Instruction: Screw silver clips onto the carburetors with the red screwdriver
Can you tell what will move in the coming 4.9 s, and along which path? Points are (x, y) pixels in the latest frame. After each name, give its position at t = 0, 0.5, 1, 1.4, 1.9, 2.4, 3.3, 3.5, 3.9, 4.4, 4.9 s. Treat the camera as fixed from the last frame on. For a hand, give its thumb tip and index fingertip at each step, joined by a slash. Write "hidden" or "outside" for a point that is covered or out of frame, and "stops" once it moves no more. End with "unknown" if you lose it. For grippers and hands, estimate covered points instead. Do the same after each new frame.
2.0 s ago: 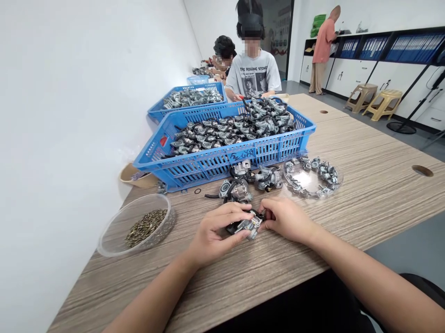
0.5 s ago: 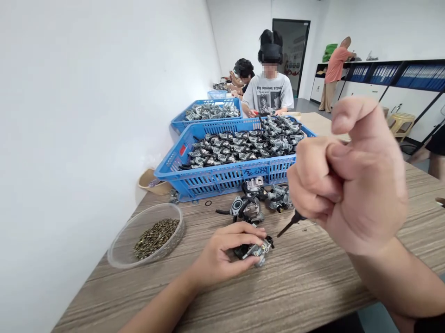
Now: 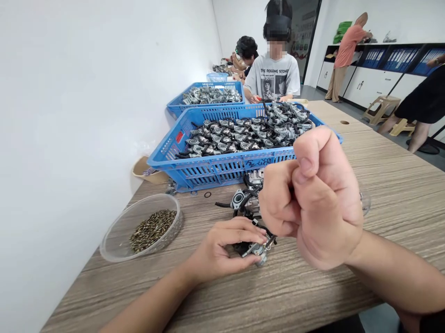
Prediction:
silver and black carburetor with hose: (254, 247) (252, 247) (252, 246) (252, 246) (251, 247) (253, 250) (249, 252) (252, 256) (250, 253) stops
red-handled screwdriver: (297, 234) (268, 232) (266, 227) (265, 225) (269, 213) (263, 212) (258, 225) (267, 228) (272, 233) (279, 221) (282, 209)
left hand: (262, 258)/(269, 244) (262, 260)/(268, 243) (262, 259)/(268, 243) (262, 260)/(268, 243) (260, 262)/(266, 246) (259, 261)/(262, 251) (250, 256)/(254, 234) (254, 257)/(261, 240) (257, 261)/(259, 249) stops
right hand: (279, 170)/(313, 177) (283, 160)/(314, 176) (280, 159)/(311, 172) (276, 163)/(305, 171) (266, 212)/(275, 195) (241, 246)/(245, 222) (247, 248)/(210, 236) (244, 261)/(226, 242) (271, 243)/(231, 233) (278, 244)/(274, 232) (267, 233)/(273, 212)

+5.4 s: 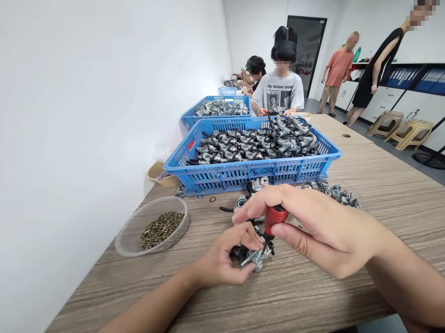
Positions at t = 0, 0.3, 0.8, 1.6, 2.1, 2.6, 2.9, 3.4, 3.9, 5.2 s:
red-handled screwdriver: (275, 220) (266, 211) (267, 222) (278, 223) (279, 225) (276, 219) (270, 222) (277, 220) (274, 226) (280, 228)
left hand: (256, 265)/(256, 253) (256, 265)/(253, 252) (257, 267)/(255, 255) (254, 266)/(257, 255) (253, 267)/(258, 251) stops
right hand: (272, 235)/(248, 219) (250, 235)/(246, 201) (270, 227)/(247, 220) (279, 235)/(258, 224) (251, 252)/(262, 226) (262, 244)/(266, 229) (249, 236)/(257, 222) (267, 240)/(262, 231) (263, 255)/(250, 238) (268, 231)/(272, 228)

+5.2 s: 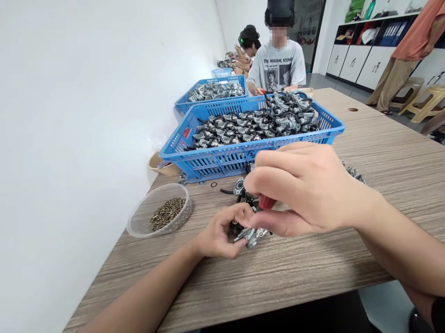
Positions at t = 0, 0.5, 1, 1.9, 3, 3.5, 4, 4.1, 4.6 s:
red-handled screwdriver: (266, 202) (268, 190) (260, 188) (257, 201) (255, 202) (259, 200) (254, 203) (251, 204) (264, 204)
right hand: (253, 205)/(260, 202) (273, 197)/(252, 198) (252, 198)/(249, 197) (259, 216)/(236, 217) (253, 213)/(247, 207) (236, 216)/(248, 203) (249, 222)/(233, 207) (241, 226)/(223, 206) (261, 220)/(245, 222)

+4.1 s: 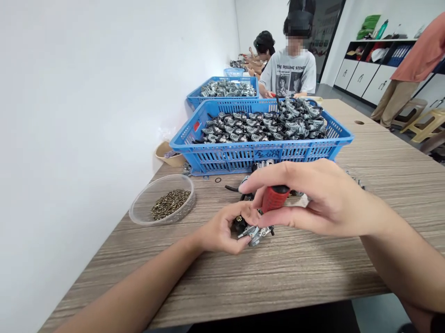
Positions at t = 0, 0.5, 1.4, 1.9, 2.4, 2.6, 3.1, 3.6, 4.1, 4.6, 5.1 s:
red-handled screwdriver: (273, 200) (285, 201) (283, 200) (282, 204) (286, 197) (284, 201) (280, 194) (282, 206) (291, 203) (287, 198) (348, 221)
left hand: (249, 239)/(253, 228) (249, 239)/(253, 228) (252, 239)/(256, 229) (252, 239)/(256, 229) (254, 240)/(257, 231) (254, 241)/(258, 230) (255, 241)/(258, 230) (256, 242)/(259, 232) (257, 243)/(263, 229) (259, 241)/(264, 228) (262, 231)/(264, 217)
right hand: (262, 220)/(247, 199) (281, 216)/(268, 216) (259, 215)/(272, 205) (270, 224)/(268, 221) (284, 209)/(277, 212) (276, 217)/(276, 216) (272, 205)/(279, 203) (267, 220)/(271, 217) (274, 197)/(287, 210) (272, 186)/(283, 195) (338, 220)/(336, 225)

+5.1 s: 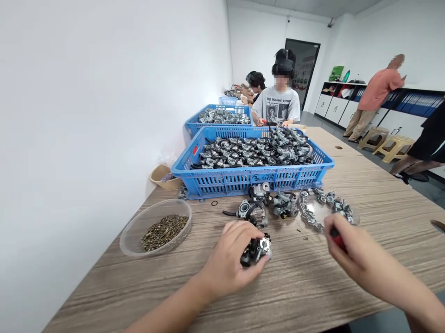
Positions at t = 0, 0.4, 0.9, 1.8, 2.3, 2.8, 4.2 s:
silver and black carburetor with hose: (255, 250) (254, 254) (257, 262) (265, 272) (261, 266) (261, 267) (257, 253)
red-handled screwdriver: (337, 238) (323, 248) (320, 244) (315, 272) (291, 265) (285, 262) (284, 254)
left hand: (262, 254)/(264, 240) (253, 274)/(266, 236) (265, 270)/(262, 251) (270, 282)/(270, 242) (259, 269)/(268, 236) (259, 270)/(268, 236) (267, 267)/(266, 231)
right hand: (329, 237)/(328, 242) (308, 245)/(306, 232) (308, 239)/(307, 239) (297, 261)/(297, 268) (280, 255)/(278, 263) (274, 256)/(278, 264) (266, 242)/(265, 242)

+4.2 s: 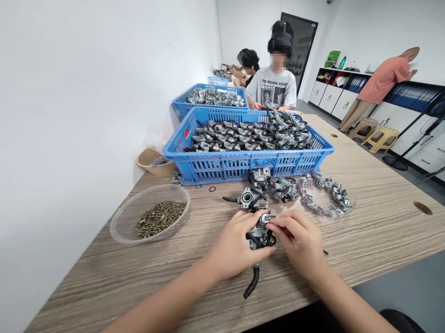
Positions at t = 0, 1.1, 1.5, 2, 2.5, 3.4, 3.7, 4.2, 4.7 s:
red-handled screwdriver: (289, 234) (292, 237) (293, 240) (289, 232) (279, 214) (274, 196) (282, 192) (280, 193) (284, 194)
left hand: (270, 247)/(269, 214) (269, 255)/(276, 215) (275, 257)/(276, 215) (271, 237)/(277, 222) (270, 236)/(276, 225) (269, 236)/(271, 231) (269, 236)/(275, 223) stops
right hand: (271, 223)/(270, 224) (277, 230)/(273, 229) (278, 233)/(272, 233) unknown

